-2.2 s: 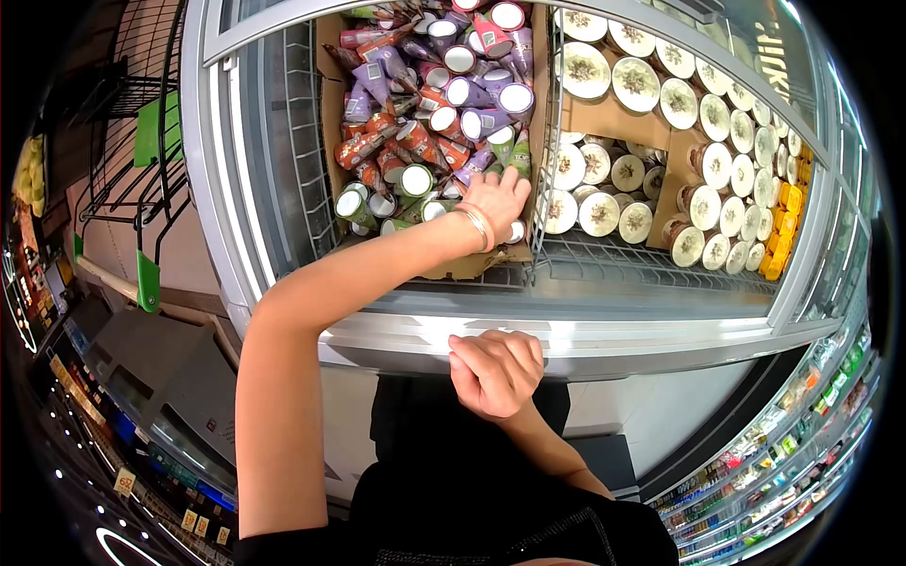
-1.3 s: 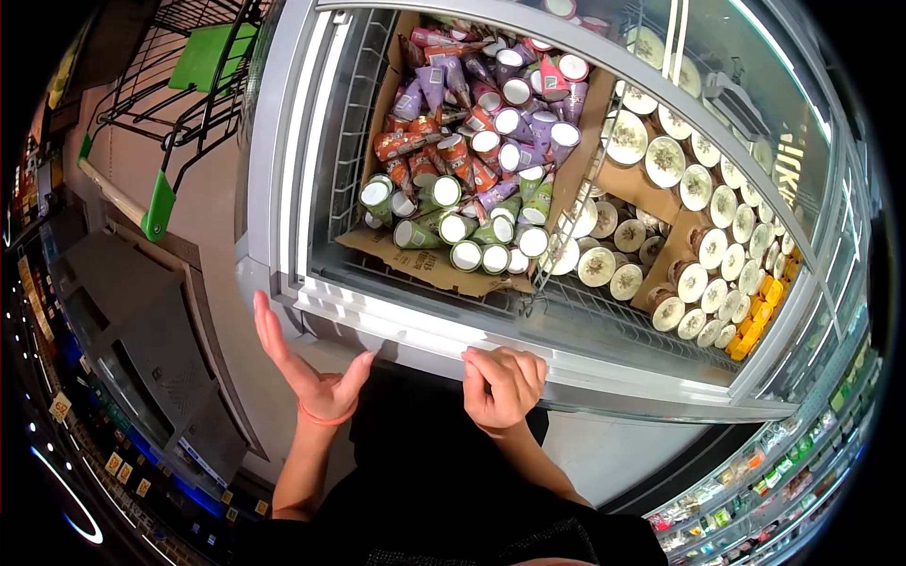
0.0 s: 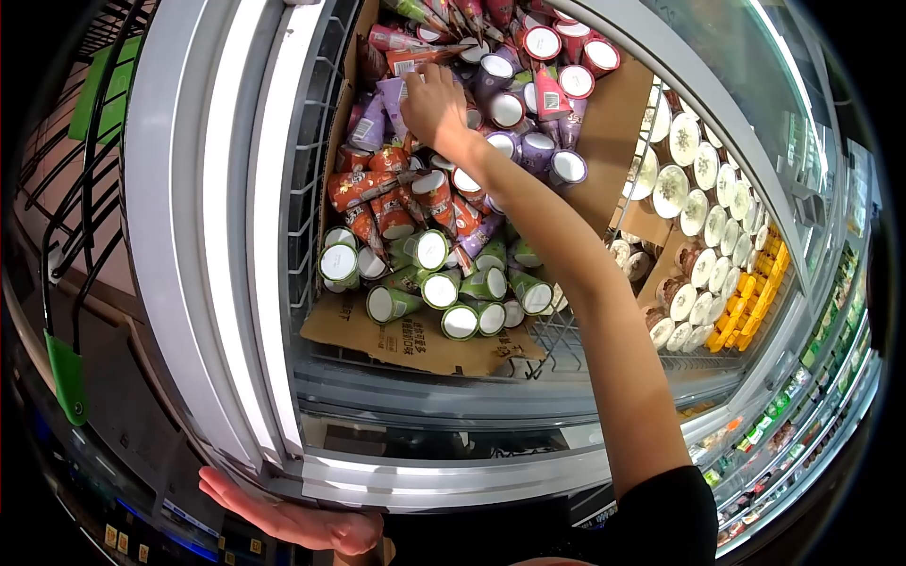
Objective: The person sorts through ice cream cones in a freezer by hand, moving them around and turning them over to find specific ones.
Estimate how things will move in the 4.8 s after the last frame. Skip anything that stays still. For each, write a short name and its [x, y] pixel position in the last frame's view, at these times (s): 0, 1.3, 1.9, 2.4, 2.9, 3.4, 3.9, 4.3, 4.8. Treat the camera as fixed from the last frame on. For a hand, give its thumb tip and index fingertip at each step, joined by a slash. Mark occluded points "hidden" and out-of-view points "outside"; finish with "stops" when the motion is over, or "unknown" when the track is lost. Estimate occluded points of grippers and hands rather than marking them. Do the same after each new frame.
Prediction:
purple ice cream cone: [396, 102] [447, 134] [498, 70] [470, 86] [461, 79] stops
purple ice cream cone: [424, 89] [424, 89] [424, 89] [424, 89] [416, 76] [432, 93] [495, 177] [499, 176] [504, 171]
left hand: [341, 533]/[216, 491] [358, 536]/[220, 504] [350, 535]/[218, 499] [354, 535]/[214, 488] [361, 537]/[215, 488] [358, 538]/[219, 494] [344, 529]/[220, 499] unknown
right hand: [409, 99]/[408, 76] [449, 141]/[470, 118] [491, 81]/[516, 55] [468, 101]/[484, 71] [413, 70]/[417, 58] [435, 106]/[434, 90] [483, 158]/[498, 144] [498, 172]/[520, 161] [510, 175]/[510, 147]

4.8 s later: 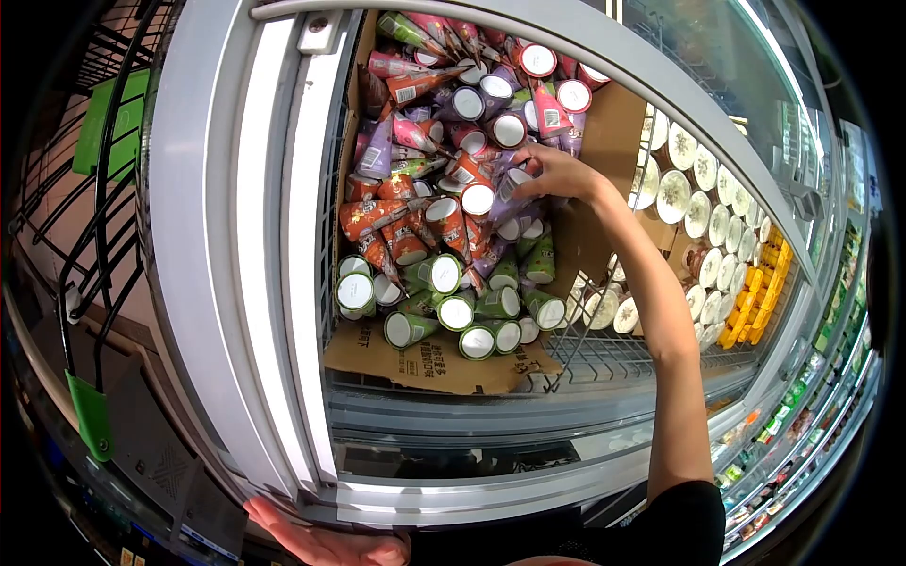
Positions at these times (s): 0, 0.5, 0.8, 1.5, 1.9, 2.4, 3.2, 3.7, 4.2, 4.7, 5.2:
purple ice cream cone: [511, 192] [520, 99] [492, 103] [476, 108] stops
purple ice cream cone: [377, 150] [377, 150] [377, 150] [377, 150] [377, 150] [377, 138] [526, 113] [494, 147] [529, 121] [504, 67] [468, 83]
right hand: [517, 196]/[516, 168] [515, 108]/[535, 74] [492, 113]/[514, 82] [429, 102]/[421, 90] [430, 146]/[428, 133] [375, 170]/[364, 164] [519, 131]/[544, 92] [498, 163]/[507, 125] [540, 128]/[559, 97] [495, 75]/[531, 51] [408, 84]/[403, 72]

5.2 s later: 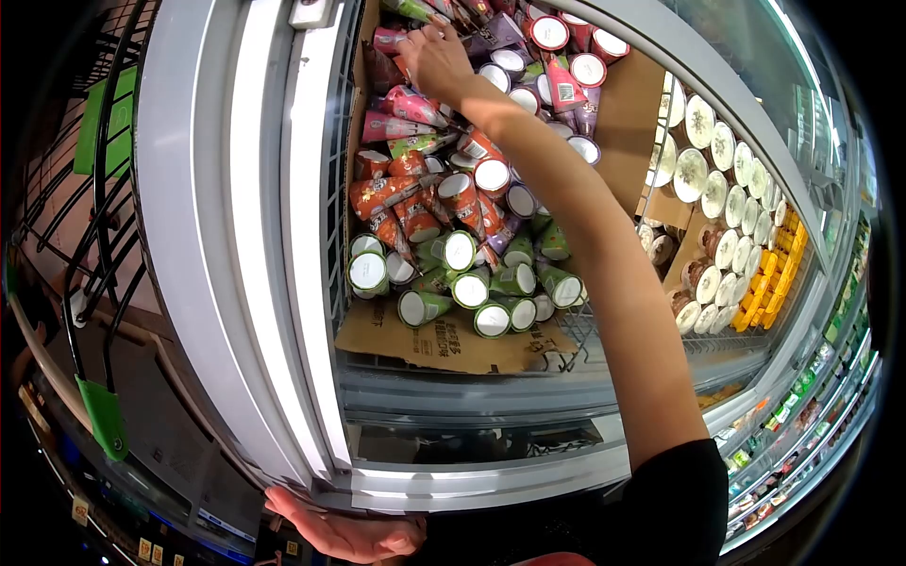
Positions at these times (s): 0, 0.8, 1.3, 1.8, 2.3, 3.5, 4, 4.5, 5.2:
red-brown ice cream cone: [408, 62] [469, 29] [518, 208] [498, 220] [492, 205] stops
right hand: [415, 59]/[410, 47] [458, 43]/[481, 19] [519, 232]/[531, 186] [507, 238]/[503, 200] [372, 207]/[363, 194] [395, 199]/[384, 181] [432, 126]/[432, 113] [396, 111]/[390, 102] [433, 156]/[432, 137]

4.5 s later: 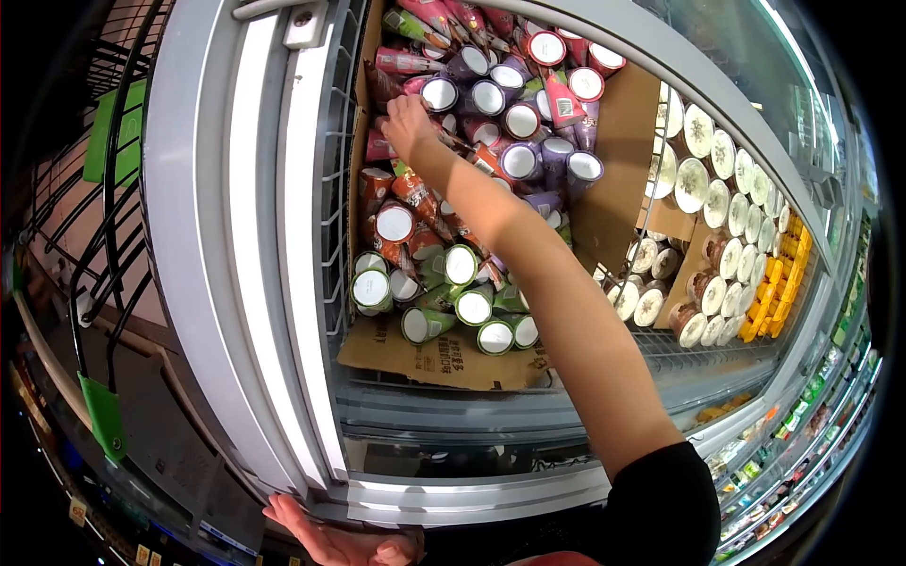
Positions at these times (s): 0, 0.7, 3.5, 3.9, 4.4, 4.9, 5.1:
pink ice cream cone: [562, 102] [562, 102] [558, 99] [558, 100] [566, 28] [539, 7] [536, 6]
red-orange ice cream cone: hidden [425, 160] [458, 209] stops
right hand: [398, 130]/[393, 120] [434, 173]/[433, 154] [546, 117]/[587, 107] [547, 119]/[590, 113] [555, 37]/[597, 19] [540, 18]/[552, 10] [499, 48]/[504, 33]

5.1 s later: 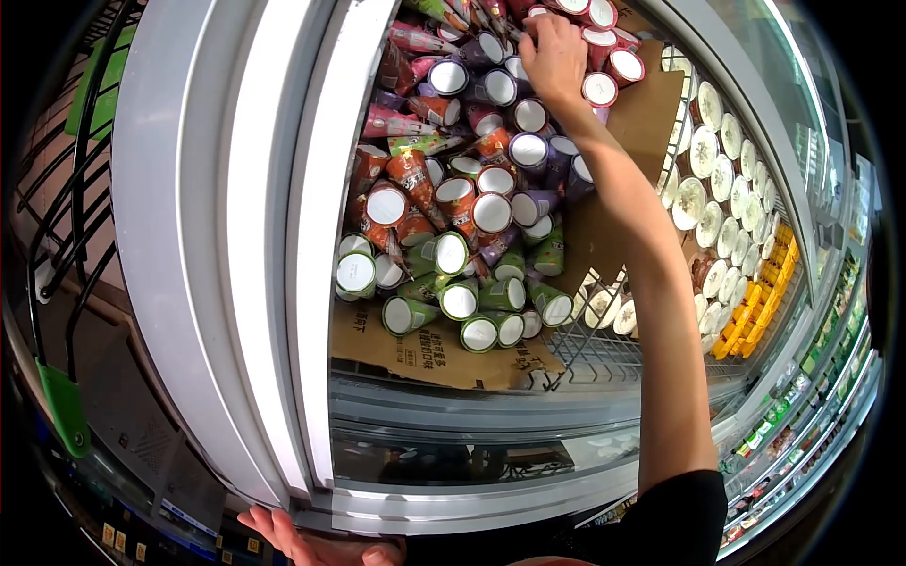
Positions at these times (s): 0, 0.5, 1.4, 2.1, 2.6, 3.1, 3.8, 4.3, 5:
purple ice cream cone: [446, 78] [439, 80] [593, 94] [579, 141] [592, 163] stops
red-brown ice cream cone: [491, 214] [491, 214] [491, 214] [491, 214] [491, 214] [491, 214] [532, 257] [500, 280] [475, 279]
left hand: [365, 550]/[271, 538] [367, 550]/[279, 538] [366, 546]/[264, 525] [355, 543]/[254, 520] [358, 545]/[256, 523] [362, 546]/[264, 525] [361, 547]/[266, 526] [355, 552]/[279, 529] unknown
right hand: [524, 39]/[532, 24] [445, 84]/[444, 66] [601, 103]/[624, 62] [576, 143]/[586, 111] [515, 127]/[543, 107] [521, 127]/[550, 105] [552, 288]/[562, 236] [515, 296]/[506, 257] [492, 286]/[485, 258]

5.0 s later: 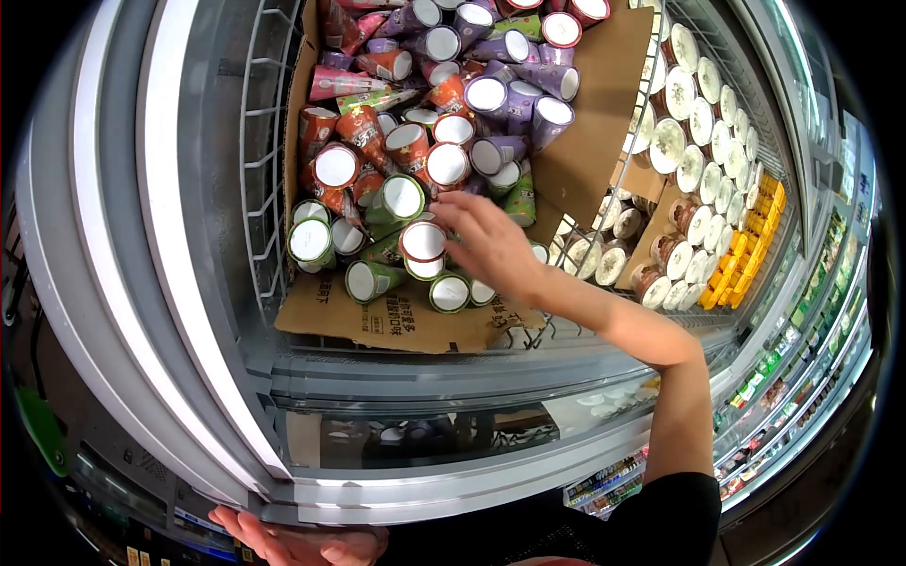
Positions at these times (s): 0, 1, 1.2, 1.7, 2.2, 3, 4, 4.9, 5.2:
purple ice cream cone: hidden [466, 193] [473, 188] [466, 190] [475, 191] [473, 186] [487, 38] [494, 67] [494, 67]
right hand: [454, 239]/[442, 208] [500, 210]/[482, 201] [505, 200]/[496, 191] [473, 224]/[471, 214] [502, 208]/[502, 200] [490, 204]/[485, 186] [490, 51]/[496, 34] [521, 137]/[513, 126] [476, 145]/[472, 134]

